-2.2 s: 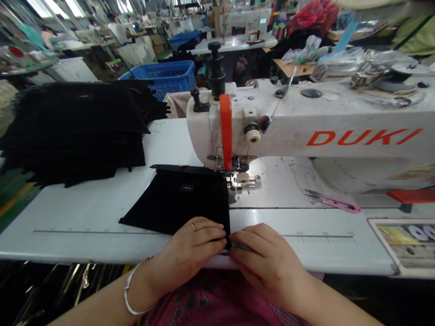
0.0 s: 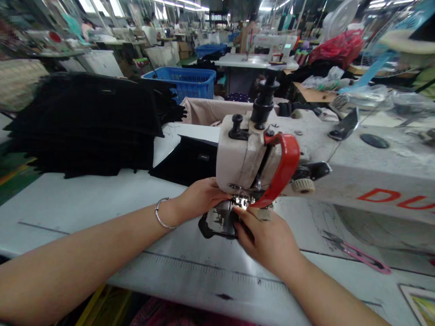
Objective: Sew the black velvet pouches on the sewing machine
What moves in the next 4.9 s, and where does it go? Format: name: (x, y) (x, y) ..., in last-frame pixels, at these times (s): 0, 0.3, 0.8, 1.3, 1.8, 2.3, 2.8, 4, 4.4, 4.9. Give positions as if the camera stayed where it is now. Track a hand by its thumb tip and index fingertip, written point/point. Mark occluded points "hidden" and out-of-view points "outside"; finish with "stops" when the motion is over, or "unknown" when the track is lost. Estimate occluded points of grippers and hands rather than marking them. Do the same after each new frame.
black velvet zip pouch: (194, 166) (193, 166) (167, 264) (182, 271) (186, 255) (186, 264) (187, 262) (188, 262) (186, 262) (188, 256)
left hand: (232, 198)/(238, 194) (229, 197)/(233, 196) (220, 213)/(233, 200) (227, 222)/(236, 211) outside/(230, 317) outside outside outside outside (214, 307)/(239, 286)
right hand: (240, 224)/(235, 210) (240, 224)/(235, 209) (238, 226)/(232, 212) (238, 229)/(230, 220) outside outside outside outside outside outside

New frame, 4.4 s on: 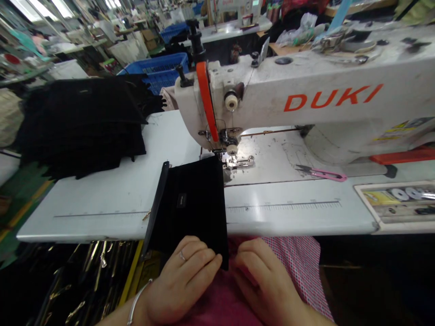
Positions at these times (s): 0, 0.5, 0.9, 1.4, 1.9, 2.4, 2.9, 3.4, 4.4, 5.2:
black velvet zip pouch: (188, 208) (189, 206) (190, 186) (190, 166) (191, 153) (191, 141) (191, 137) (188, 152) (178, 192) (180, 191)
left hand: (211, 267)/(223, 262) (217, 234)/(232, 216) (217, 236)/(224, 228) (211, 209)/(223, 206) (211, 190)/(221, 187) (215, 169)/(221, 167) (214, 160)/(218, 161) unknown
right hand: (236, 266)/(230, 270) (229, 254)/(221, 259) (226, 231)/(220, 233) (228, 210)/(218, 206) (226, 191)/(215, 184) (229, 183)/(219, 170) (229, 180)/(219, 174) (227, 180)/(218, 174) (236, 211)/(220, 210) (240, 210)/(219, 201)

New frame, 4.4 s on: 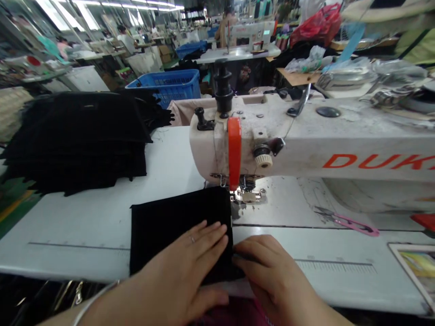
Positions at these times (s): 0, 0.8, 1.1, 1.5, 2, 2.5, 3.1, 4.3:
black velvet zip pouch: (178, 232) (180, 228) (184, 206) (187, 190) (189, 177) (189, 182) (188, 177) (183, 177)
left hand: (223, 275)/(231, 235) (224, 276)/(234, 251) (224, 250)/(232, 232) (225, 222)/(230, 209) (217, 209)/(222, 204) (225, 211)/(229, 211) (226, 197)/(228, 197) (223, 196)/(226, 196)
right hand: (246, 266)/(226, 262) (249, 260)/(226, 246) (246, 238)/(224, 230) (244, 217)/(228, 205) (246, 205)/(244, 204) (237, 215)/(232, 217) (240, 202)/(234, 202) (238, 201)/(234, 205)

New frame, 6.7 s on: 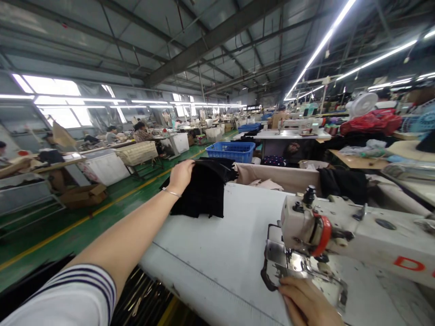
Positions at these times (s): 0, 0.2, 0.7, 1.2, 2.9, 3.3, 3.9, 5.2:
black velvet zip pouch: (203, 179) (206, 172) (228, 282) (246, 313) hidden outside outside (243, 268)
left hand: (198, 166)/(198, 163) (198, 153)/(201, 146) (236, 279)/(234, 256) (259, 301)/(261, 280) unknown

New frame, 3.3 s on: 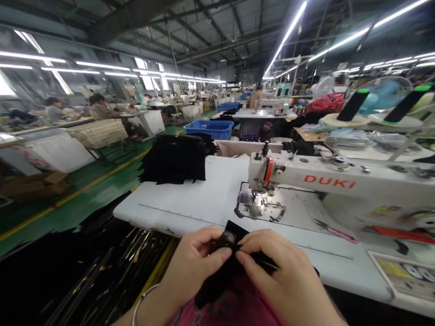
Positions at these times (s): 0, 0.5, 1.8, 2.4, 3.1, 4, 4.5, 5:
black velvet zip pouch: (224, 267) (235, 257) (225, 209) (224, 208) (228, 204) stops
left hand: (233, 251)/(236, 247) (240, 234)/(243, 234) (249, 207)/(255, 202) (249, 209)/(257, 203) (252, 232)/(257, 206) (240, 220)/(249, 214) (240, 215)/(250, 208) (238, 227)/(250, 220)
right hand: (244, 253)/(243, 258) (254, 242)/(258, 245) (259, 220)/(252, 219) (259, 220)/(251, 218) (267, 221)/(254, 215) (262, 240)/(257, 226) (260, 238)/(252, 236) (262, 242)/(259, 232)

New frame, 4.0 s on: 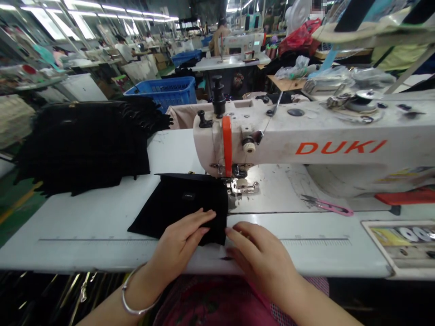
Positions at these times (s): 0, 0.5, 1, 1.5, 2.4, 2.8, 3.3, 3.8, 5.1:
black velvet zip pouch: (185, 207) (186, 207) (187, 208) (187, 207) (188, 208) (186, 206) (185, 201) (185, 184) (183, 165)
left hand: (204, 229)/(216, 215) (199, 226)/(214, 211) (203, 238)/(217, 225) (213, 253)/(224, 235) (217, 253)/(229, 249) (219, 251)/(229, 251) (218, 245)/(229, 245) (217, 217)/(227, 218) (219, 186)/(224, 189)
right hand: (236, 250)/(227, 234) (234, 250)/(222, 248) (237, 254)/(230, 242) (232, 259)/(228, 258) (236, 261)/(228, 262) (236, 259)/(230, 258) (236, 254)/(224, 244) (232, 225)/(222, 219) (233, 206)/(224, 200)

